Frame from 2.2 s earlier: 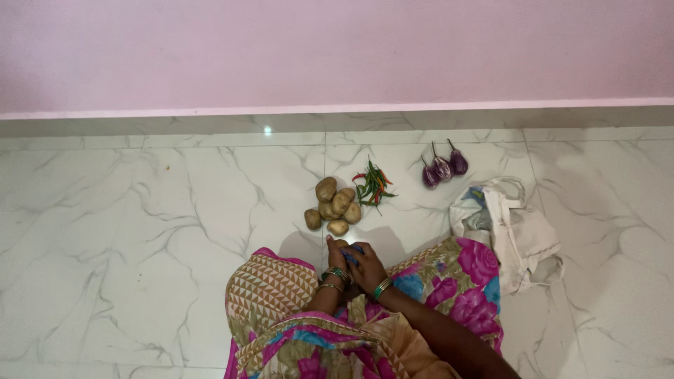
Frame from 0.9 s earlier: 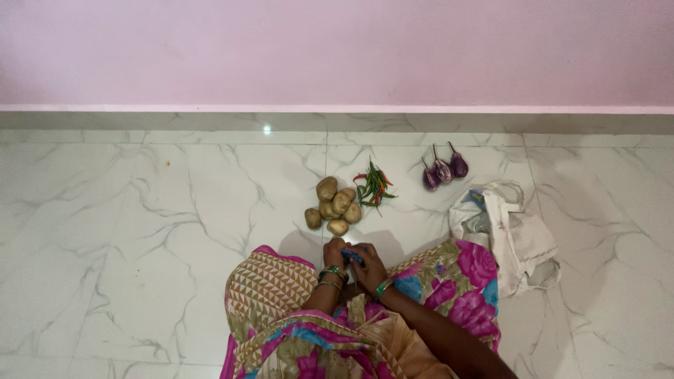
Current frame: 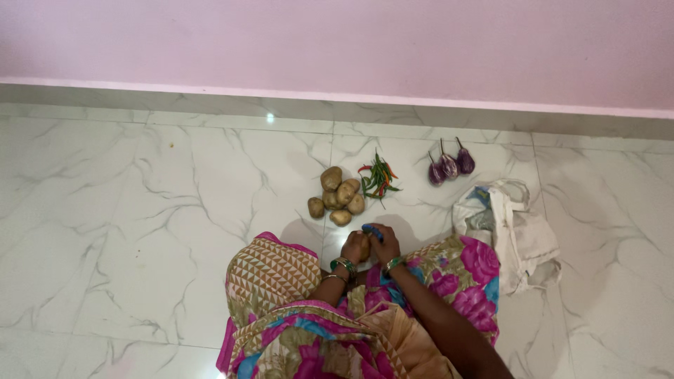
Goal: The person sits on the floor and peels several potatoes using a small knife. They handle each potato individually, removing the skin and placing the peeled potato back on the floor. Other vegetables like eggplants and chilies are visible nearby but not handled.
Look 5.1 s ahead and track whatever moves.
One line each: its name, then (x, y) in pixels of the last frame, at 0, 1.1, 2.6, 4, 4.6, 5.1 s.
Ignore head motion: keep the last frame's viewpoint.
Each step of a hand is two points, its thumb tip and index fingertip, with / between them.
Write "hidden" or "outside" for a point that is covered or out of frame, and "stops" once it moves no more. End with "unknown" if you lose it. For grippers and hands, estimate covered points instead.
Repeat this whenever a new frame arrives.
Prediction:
brown potato: (363, 245) (357, 239) (355, 243) (345, 242) (347, 238) (358, 246)
small blue-handled knife: (372, 231) (372, 235) (365, 239) (355, 250) (358, 246) (367, 240)
left hand: (362, 227)/(364, 229) (372, 236)/(363, 230) (339, 217)/(353, 231) (328, 224)/(348, 230) (331, 226)/(354, 227) (351, 226)/(368, 238)
right hand: (372, 234)/(370, 224) (366, 235)/(365, 227) (363, 242)/(362, 232) (353, 255)/(350, 242) (356, 251)/(352, 239) (366, 243)/(364, 232)

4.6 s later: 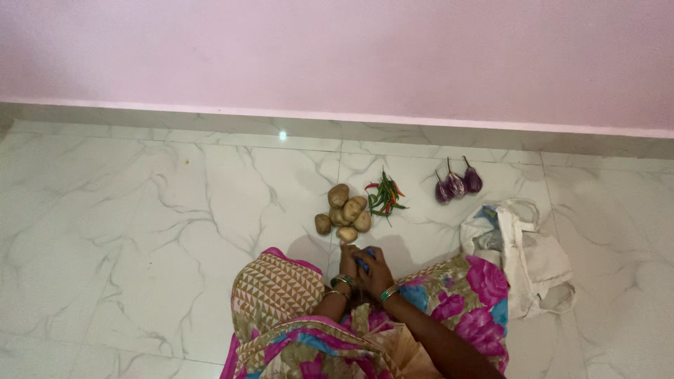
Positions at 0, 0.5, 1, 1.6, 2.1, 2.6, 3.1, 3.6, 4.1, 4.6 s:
brown potato: (353, 252) (365, 260) (370, 260) (368, 257) (359, 255) (350, 253) (363, 258) (372, 261) (370, 261) (359, 249)
small blue-handled knife: (363, 260) (373, 253) (378, 249) (378, 250) (370, 258) (361, 264) (372, 255) (378, 251) (377, 250) (371, 255)
left hand: (337, 239)/(360, 241) (357, 239)/(374, 252) (362, 242)/(373, 255) (364, 244)/(369, 253) (359, 236)/(362, 241) (335, 236)/(354, 237) (354, 237)/(372, 243) (364, 240)/(381, 258) (363, 240)/(376, 258) (345, 233)/(367, 242)
right hand: (361, 265)/(358, 252) (372, 257)/(370, 245) (376, 250)/(375, 239) (375, 251)/(374, 243) (368, 262)/(365, 252) (360, 271)/(356, 258) (370, 262)/(366, 249) (376, 254)/(375, 242) (374, 253)/(373, 242) (370, 260)/(368, 248)

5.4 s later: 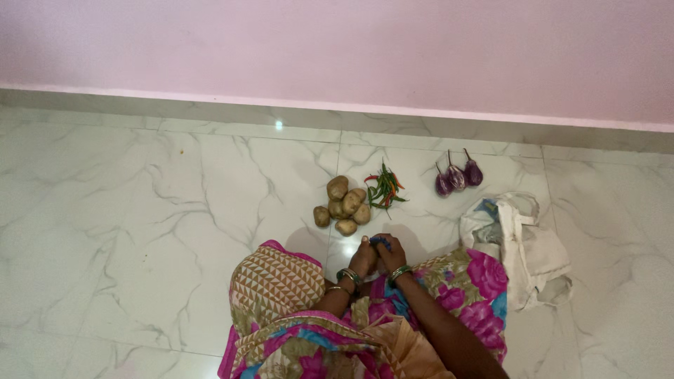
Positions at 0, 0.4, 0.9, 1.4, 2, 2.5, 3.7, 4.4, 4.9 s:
brown potato: (373, 254) (351, 242) (349, 245) (364, 252) (367, 253) (371, 256) (362, 250) (369, 255) (358, 247)
small blue-handled knife: (380, 242) (364, 254) (364, 259) (377, 243) (377, 244) (380, 244) (372, 246) (377, 241) (369, 247)
left hand: (366, 234)/(379, 251) (338, 228)/(353, 235) (333, 230)/(353, 231) (355, 232)/(369, 241) (365, 234)/(368, 237) (375, 244)/(373, 245) (351, 230)/(370, 236) (369, 239)/(371, 253) (347, 228)/(364, 235)
right hand: (376, 243)/(376, 235) (362, 260)/(359, 249) (362, 264)/(359, 252) (374, 245)/(373, 237) (375, 245)/(374, 236) (376, 245)/(376, 236) (371, 252)/(369, 240) (374, 244)/(374, 234) (367, 252)/(365, 240)

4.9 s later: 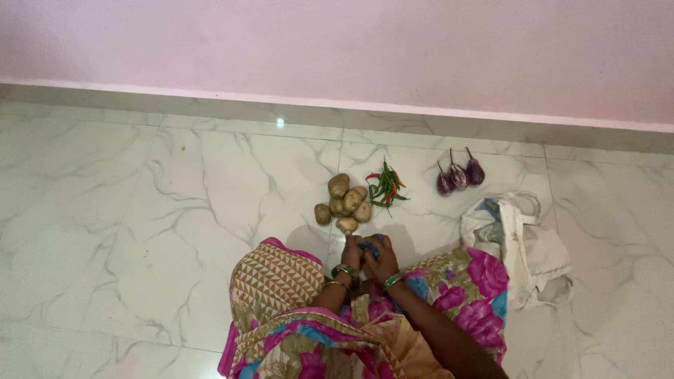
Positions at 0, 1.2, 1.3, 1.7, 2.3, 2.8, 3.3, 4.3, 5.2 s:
brown potato: (358, 246) (349, 242) (358, 244) (346, 243) (350, 253) hidden hidden (368, 243) (371, 234)
small blue-handled knife: (369, 246) (363, 252) (372, 244) (360, 258) (360, 263) (368, 263) (373, 267) (386, 236) (381, 219)
left hand: (346, 228)/(364, 235) (361, 236)/(359, 240) (364, 233)/(365, 237) (348, 226)/(356, 237) (353, 232)/(356, 246) (351, 238)/(374, 254) (359, 245)/(364, 249) (351, 230)/(370, 239) (357, 214)/(373, 220)
right hand: (367, 252)/(365, 240) (361, 258)/(358, 246) (370, 248)/(369, 237) (360, 265)/(355, 251) (360, 269)/(355, 254) (366, 268)/(363, 254) (370, 270)/(368, 257) (386, 244)/(381, 231) (378, 225)/(374, 214)

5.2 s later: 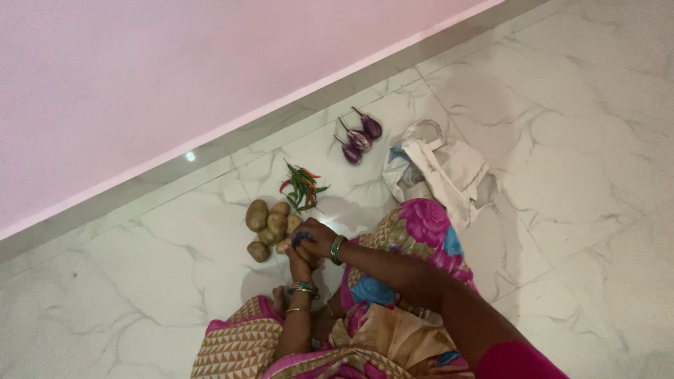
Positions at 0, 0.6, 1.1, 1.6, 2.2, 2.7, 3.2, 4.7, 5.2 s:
brown potato: (304, 252) (299, 254) (301, 250) (301, 251) (303, 251) (293, 253) (291, 252) (286, 251) (297, 248)
small blue-handled knife: (301, 237) (300, 241) (299, 238) (299, 237) (301, 238) (294, 243) (293, 253) (289, 251) (296, 236)
left hand: (279, 242)/(300, 236) (276, 251)/(298, 242) (282, 245)/(305, 245) (290, 246)/(301, 241) (285, 245)/(305, 247) (273, 246)/(289, 240) (270, 244)/(294, 243) (262, 249)/(286, 239) (276, 243)/(298, 240)
right hand: (301, 244)/(292, 237) (302, 246)/(295, 237) (301, 243)/(292, 236) (302, 241)/(294, 232) (303, 242)/(294, 235) (297, 247)/(289, 236) (297, 258)/(286, 250) (293, 258)/(279, 247) (297, 242)/(289, 231)

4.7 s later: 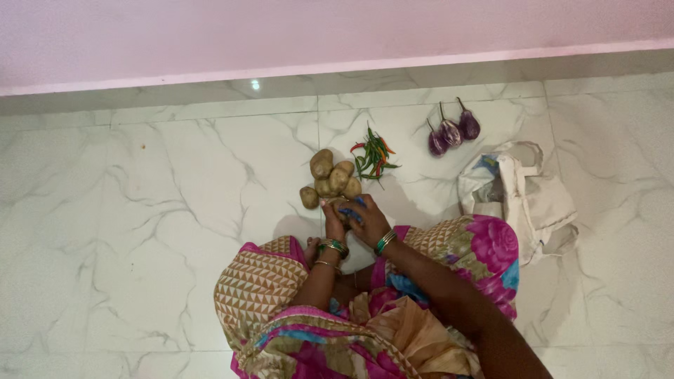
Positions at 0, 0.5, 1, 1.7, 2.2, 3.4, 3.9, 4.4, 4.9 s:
brown potato: (341, 211) (353, 212) (355, 212) (354, 214) (358, 215) (359, 213) (339, 209) (333, 212) (351, 213)
small blue-handled knife: (351, 213) (363, 201) (366, 201) (362, 201) (366, 199) (368, 195) (349, 216) (349, 214) (360, 203)
left hand: (320, 200)/(343, 200) (336, 199)/(355, 205) (343, 202)/(355, 204) (346, 200)/(351, 200) (355, 203)/(357, 200) (351, 203)/(354, 196) (327, 197)/(336, 196) (317, 200)/(331, 200) (341, 198)/(351, 198)
right hand: (352, 221)/(344, 205) (361, 207)/(357, 193) (366, 205)/(361, 195) (361, 205)/(360, 194) (365, 204)/(363, 193) (367, 200)/(366, 190) (349, 222)/(342, 211) (348, 221)/(342, 207) (360, 208)/(355, 194)

